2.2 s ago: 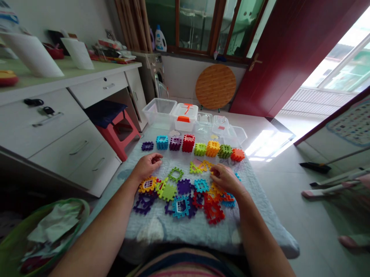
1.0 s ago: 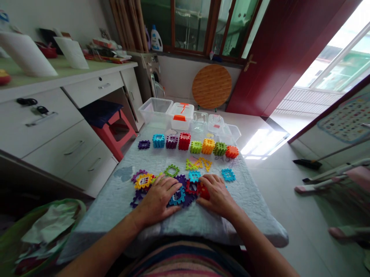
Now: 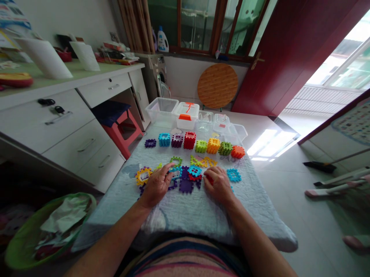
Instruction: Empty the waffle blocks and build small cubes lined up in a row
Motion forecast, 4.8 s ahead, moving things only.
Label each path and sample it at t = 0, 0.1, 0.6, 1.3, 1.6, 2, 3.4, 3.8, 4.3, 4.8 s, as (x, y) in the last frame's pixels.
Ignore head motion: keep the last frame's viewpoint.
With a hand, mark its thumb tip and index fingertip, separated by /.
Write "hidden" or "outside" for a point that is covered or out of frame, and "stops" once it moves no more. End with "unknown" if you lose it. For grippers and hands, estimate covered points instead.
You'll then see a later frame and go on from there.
blue waffle tile with white window: (176, 173) (175, 173) (176, 172) (176, 171) (177, 172) (178, 173) (193, 176) (193, 176) (196, 174) (198, 172)
left hand: (172, 173)/(175, 164) (172, 173)/(176, 164) (172, 174)/(176, 165) (177, 178)/(178, 166) (177, 178)/(179, 166) (179, 178)/(179, 166) (194, 183)/(195, 165) (194, 183)/(196, 165) (198, 181)/(201, 162) (199, 178)/(202, 161)
right hand: (205, 177)/(203, 178) (205, 177)/(203, 178) (199, 178)/(198, 175) (200, 170)/(197, 160) (196, 177)/(196, 164) (193, 180)/(192, 163) (211, 165)/(208, 165) (211, 165)/(208, 166) (205, 178)/(199, 166) (205, 176)/(199, 167)

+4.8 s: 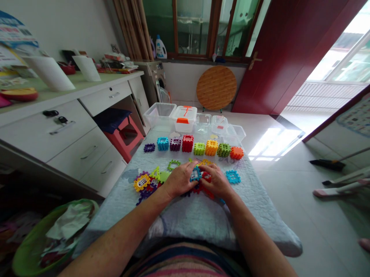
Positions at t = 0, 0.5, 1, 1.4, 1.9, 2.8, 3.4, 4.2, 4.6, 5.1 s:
blue waffle tile with white window: (195, 175) (195, 174) (194, 174) (162, 140) stops
light blue patterned waffle tile: (197, 175) (196, 174) (195, 174) (163, 141) (164, 139) hidden hidden hidden hidden hidden
yellow waffle tile with white window: (142, 182) (142, 182) (142, 182) (142, 182) (142, 182) (142, 182) (139, 175) (185, 173) (189, 173) (190, 174)
yellow waffle tile: hidden hidden hidden hidden hidden hidden (208, 176) hidden hidden (219, 181)
left hand: (197, 181)/(200, 164) (195, 180)/(201, 168) (194, 180)/(197, 169) (162, 146)/(164, 137) (160, 143)/(165, 136) (143, 192)/(149, 174) (142, 180)/(142, 171) (183, 170)/(187, 163) (183, 175)/(186, 174) (189, 178)/(191, 172)
right hand: (203, 179)/(197, 170) (203, 179)/(197, 168) (201, 178)/(197, 169) (204, 174)/(201, 167) (205, 174)/(202, 167) (206, 173)/(203, 168) (215, 165)/(212, 162) (212, 169)/(210, 166) (214, 170)/(210, 167) (220, 186)/(213, 177)

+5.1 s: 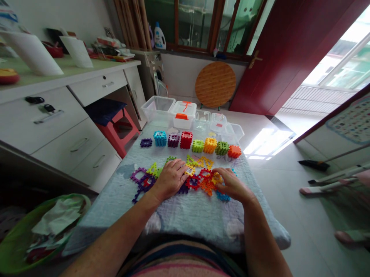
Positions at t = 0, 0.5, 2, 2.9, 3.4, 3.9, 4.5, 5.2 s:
yellow waffle tile with white window: (188, 171) (189, 170) (207, 150) (211, 141) stops
yellow waffle tile: (217, 178) (220, 177) (207, 152) (210, 142) hidden hidden hidden hidden
red waffle frame tile: (205, 175) (205, 175) (205, 175) (205, 175) (202, 171) (198, 168) (192, 172) (192, 173)
left hand: (188, 175)/(190, 169) (152, 158)/(152, 157) (152, 163)/(153, 163) stops
right hand: (218, 184)/(211, 174) (219, 181)/(216, 169) (203, 156)/(204, 143) (216, 146)/(216, 136) (209, 170)/(207, 165) (200, 169)/(202, 166) (190, 179)/(195, 172) (192, 178)/(191, 167)

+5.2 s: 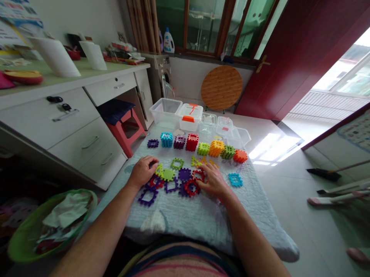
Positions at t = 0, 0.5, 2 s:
red waffle frame tile: (198, 175) (199, 181) (193, 182)
right hand: (197, 180)/(197, 170) (195, 185)/(195, 171) (192, 187)/(192, 187)

